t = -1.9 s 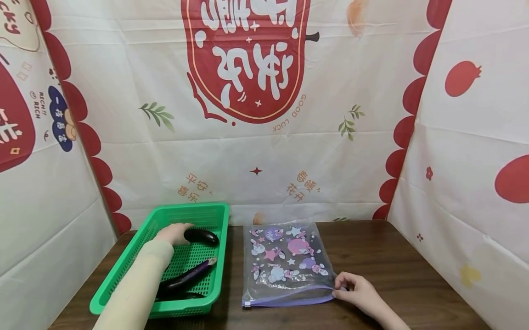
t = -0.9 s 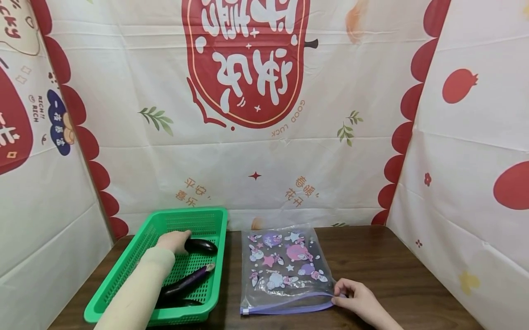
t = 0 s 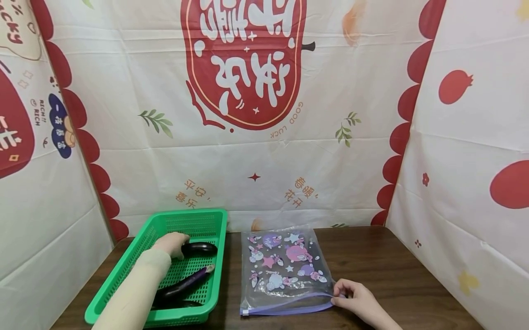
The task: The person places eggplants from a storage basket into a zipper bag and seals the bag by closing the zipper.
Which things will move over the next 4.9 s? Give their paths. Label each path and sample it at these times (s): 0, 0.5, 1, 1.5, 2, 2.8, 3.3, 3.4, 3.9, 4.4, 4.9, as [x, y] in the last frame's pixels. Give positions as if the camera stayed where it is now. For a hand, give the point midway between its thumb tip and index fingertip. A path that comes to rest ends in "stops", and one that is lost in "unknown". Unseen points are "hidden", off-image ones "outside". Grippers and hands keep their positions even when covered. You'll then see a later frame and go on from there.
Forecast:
dark eggplant with green stem: [192, 248] [190, 244] [187, 243] [180, 240] [178, 242] [180, 244] [176, 245] [177, 244] [180, 247] [185, 248] [191, 250]
left hand: [194, 251] [194, 246] [192, 244] [184, 245] [182, 250] [186, 252] [181, 254] [182, 254] [185, 257] [189, 259] [196, 260]

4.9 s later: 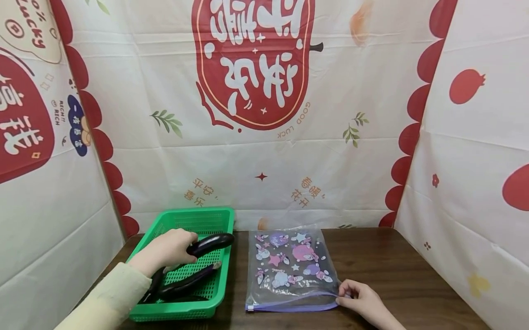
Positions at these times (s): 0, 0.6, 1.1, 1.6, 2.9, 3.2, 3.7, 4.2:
dark eggplant with green stem: [199, 247] [208, 252] [215, 255] [220, 255] [253, 262] [261, 264] [272, 273] [282, 285]
left hand: [204, 257] [213, 261] [220, 264] [225, 265] [255, 270] [262, 273] [273, 283] [282, 294]

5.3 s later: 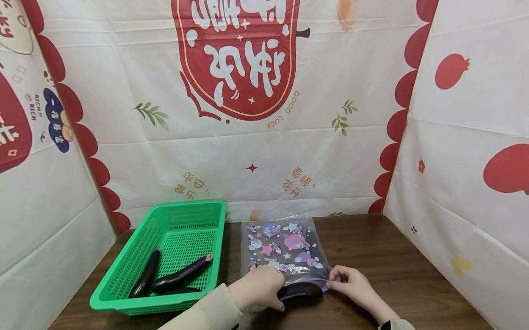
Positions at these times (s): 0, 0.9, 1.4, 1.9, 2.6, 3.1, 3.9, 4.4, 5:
dark eggplant with green stem: [288, 293] [294, 291] [297, 287] [297, 288] [299, 286] [299, 281] [301, 269] [302, 265] [304, 259]
left hand: [288, 302] [298, 305] [300, 303] [306, 298] [304, 311] [310, 313] [316, 294] [317, 286] [321, 280]

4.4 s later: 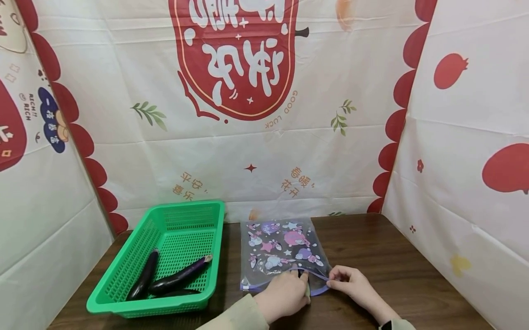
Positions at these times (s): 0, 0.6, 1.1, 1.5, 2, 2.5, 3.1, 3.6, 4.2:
dark eggplant with green stem: [302, 265] [304, 259] [304, 254] stops
left hand: [317, 287] [320, 280] [322, 276] [323, 275] [326, 289] [327, 300] [326, 310] outside [253, 288]

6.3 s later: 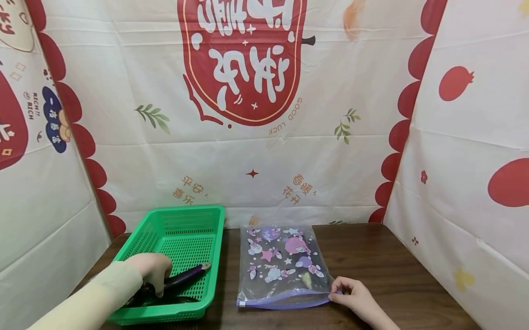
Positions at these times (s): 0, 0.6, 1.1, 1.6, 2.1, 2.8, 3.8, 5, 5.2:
long purple eggplant with pale stem: [177, 281] [175, 274] [173, 268] [171, 264] [166, 260] [167, 255] [192, 255] [247, 299] [254, 314]
left hand: [171, 285] [172, 276] [174, 272] [171, 268] [168, 264] [170, 263] [196, 263] [247, 305] [252, 321]

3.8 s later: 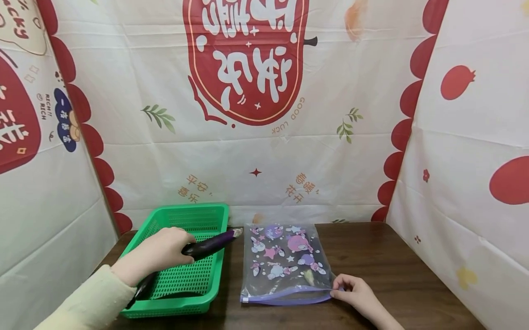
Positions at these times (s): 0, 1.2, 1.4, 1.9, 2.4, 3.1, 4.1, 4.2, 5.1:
long purple eggplant with pale stem: [198, 250] [250, 293] [257, 307] [263, 312] [271, 308] [284, 297] [296, 289] [296, 287] [294, 267]
left hand: [201, 258] [250, 300] [255, 314] [262, 321] [272, 318] [282, 303] [317, 306] [319, 306] [316, 294]

